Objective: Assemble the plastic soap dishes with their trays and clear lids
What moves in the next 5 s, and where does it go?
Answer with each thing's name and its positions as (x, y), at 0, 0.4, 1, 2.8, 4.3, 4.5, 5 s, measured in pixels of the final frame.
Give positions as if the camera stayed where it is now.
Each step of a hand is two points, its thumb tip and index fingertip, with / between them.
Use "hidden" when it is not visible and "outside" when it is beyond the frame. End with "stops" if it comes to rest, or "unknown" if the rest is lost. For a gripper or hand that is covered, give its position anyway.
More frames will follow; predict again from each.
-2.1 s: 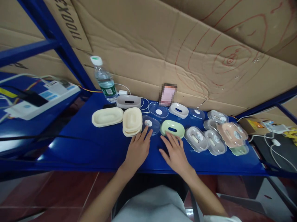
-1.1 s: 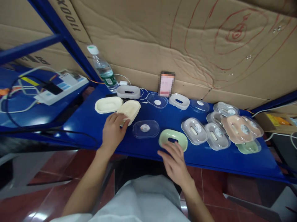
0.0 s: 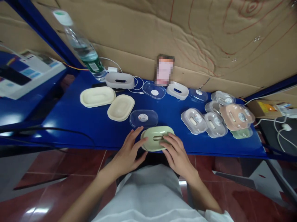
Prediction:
green slotted soap tray: (157, 138) (146, 141) (145, 133) (286, 167) (256, 138) stops
clear oval lid: (144, 118) (144, 118) (158, 118) outside (258, 137) stops
cream soap dish base: (156, 146) (146, 147) (145, 137) hidden hidden hidden hidden
cream soap dish base: (121, 107) (121, 107) (121, 107) (121, 107) (126, 109) (143, 118) (150, 116)
pale gray slotted soap tray: (178, 91) (178, 91) (178, 91) (178, 91) (178, 95) (178, 96) (154, 110)
left hand: (145, 150)/(149, 139) (137, 154)/(142, 143) (140, 145)/(133, 124) (139, 140)/(142, 130) (126, 123)/(125, 119) (135, 128)/(136, 126) (137, 113)/(139, 96)
right hand: (164, 151)/(159, 144) (155, 147)/(149, 140) (165, 131)/(165, 122) (273, 167)/outside (185, 104)/(183, 101) (187, 102)/(184, 102) (157, 124)/(154, 115)

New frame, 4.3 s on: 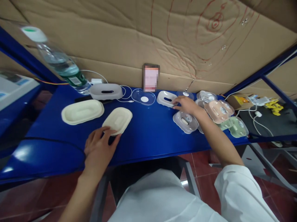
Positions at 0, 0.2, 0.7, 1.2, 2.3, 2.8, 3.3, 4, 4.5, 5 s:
cream soap dish base: (117, 121) (136, 126) (143, 124) (143, 124) (143, 124) hidden hidden hidden hidden hidden
pale gray slotted soap tray: (167, 99) (167, 100) (147, 117) (141, 118) (141, 116) (141, 116) (140, 114) (139, 112) (146, 110) (151, 108)
clear oval lid: (143, 97) (143, 97) (143, 97) (143, 97) (144, 101) (143, 112) (141, 112) (140, 109) (147, 107) (152, 105)
clear oval lid: (186, 96) (186, 96) (186, 96) (186, 96) (186, 96) (186, 96) (186, 96) (186, 96) (186, 96) (177, 96)
left hand: (119, 135)/(117, 131) (129, 139)/(130, 136) (130, 123)/(129, 106) unknown
right hand: (174, 106)/(173, 104) (176, 104)/(174, 105) (151, 130)/(146, 121) (150, 128)/(142, 125) (154, 123)/(154, 112) (153, 123)/(150, 109) (151, 126)/(149, 109) (152, 122)/(146, 110) (158, 112)/(153, 103) (176, 103)/(174, 91)

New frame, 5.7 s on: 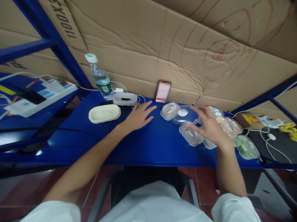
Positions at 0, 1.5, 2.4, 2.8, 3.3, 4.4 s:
cream soap dish base: (105, 113) (149, 118) (155, 126) (149, 125) (147, 126) (151, 129)
clear oval lid: (185, 115) (169, 121) (156, 121) (163, 115) (168, 116) (168, 116)
gray slotted soap tray: (125, 99) (125, 99) (125, 99) (125, 99) (144, 108) (151, 122)
left hand: (151, 117)/(155, 108) (149, 125)/(150, 114) (151, 132)/(155, 115) (144, 125)/(148, 113) (140, 114)/(143, 111) (143, 128)/(153, 128)
right hand: (187, 124)/(190, 107) (163, 127)/(163, 119) (159, 132)/(158, 121) (166, 124)/(164, 118) (156, 134)/(154, 124) (159, 132)/(154, 126)

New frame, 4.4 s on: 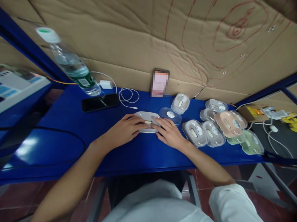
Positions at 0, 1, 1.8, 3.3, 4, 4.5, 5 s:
clear oval lid: (170, 116) (153, 124) (154, 124) (160, 115) (132, 111) stops
gray slotted soap tray: (148, 121) (153, 126) (153, 127) (155, 117) (150, 127) (135, 101) (121, 99)
left hand: (138, 129)/(149, 128) (149, 135)/(149, 111) (149, 135)/(151, 114) (157, 125)/(152, 115) (150, 142)/(149, 129) (132, 110)/(132, 105) (150, 138)/(155, 125)
right hand: (157, 132)/(151, 126) (157, 133)/(150, 126) (157, 135)/(146, 130) (164, 127)/(165, 114) (153, 138)/(153, 136) (153, 144)/(147, 137) (157, 134)/(153, 132)

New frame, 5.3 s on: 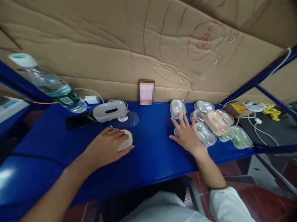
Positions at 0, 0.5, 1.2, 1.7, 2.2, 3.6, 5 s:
cream soap dish base: (122, 139) (91, 152) stops
clear oval lid: (185, 131) (161, 132) (154, 138) (157, 127) (165, 119) (175, 117) (175, 117)
gray slotted soap tray: (184, 133) (160, 134) (154, 140) (156, 139) (157, 139) (156, 119) (146, 123)
cream soap dish base: hidden hidden hidden hidden (157, 140) (155, 139) (98, 140)
left hand: (133, 144)/(129, 142) (135, 144)/(141, 130) (148, 153)/(151, 133) (159, 151)/(158, 143) (154, 150)/(155, 147) (155, 153)/(155, 146) (111, 152)/(111, 141)
right hand: (170, 134)/(172, 118) (159, 145)/(152, 130) (154, 146)/(151, 128) (161, 130)/(159, 122) (165, 124)/(166, 115) (160, 128)/(157, 124) (159, 129)/(158, 127)

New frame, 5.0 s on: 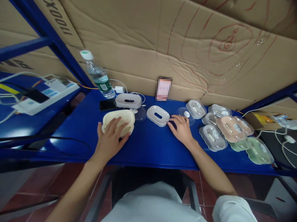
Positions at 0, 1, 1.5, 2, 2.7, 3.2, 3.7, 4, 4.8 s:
pale gray slotted soap tray: (196, 110) (196, 110) (196, 110) (195, 108) (185, 111) (175, 119) (175, 119) (173, 116) (186, 110)
clear oval lid: (196, 108) (196, 108) (196, 108) (195, 107) (185, 110) (175, 116) (185, 109) (197, 108) (197, 108)
clear oval lid: (186, 116) (179, 113) (172, 112) (168, 112) (166, 115) (157, 121) stops
gray slotted soap tray: (158, 115) (154, 109) (149, 105) stops
cream soap dish base: (119, 121) (110, 122) stops
left hand: (127, 132)/(128, 124) (168, 132)/(169, 122) (161, 126)/(161, 117) (165, 133)/(169, 125) (165, 135)/(171, 126) (165, 135)/(171, 126) (165, 136)/(171, 128) (165, 136)/(169, 128) (165, 136)/(169, 129)
right hand: (169, 122)/(168, 121) (183, 119)/(181, 111) (177, 119)/(178, 112) (184, 118)/(189, 110) (181, 117)/(187, 108) (176, 118)/(178, 112) (184, 114)/(184, 110) (169, 123)/(171, 117) (186, 115)/(185, 111)

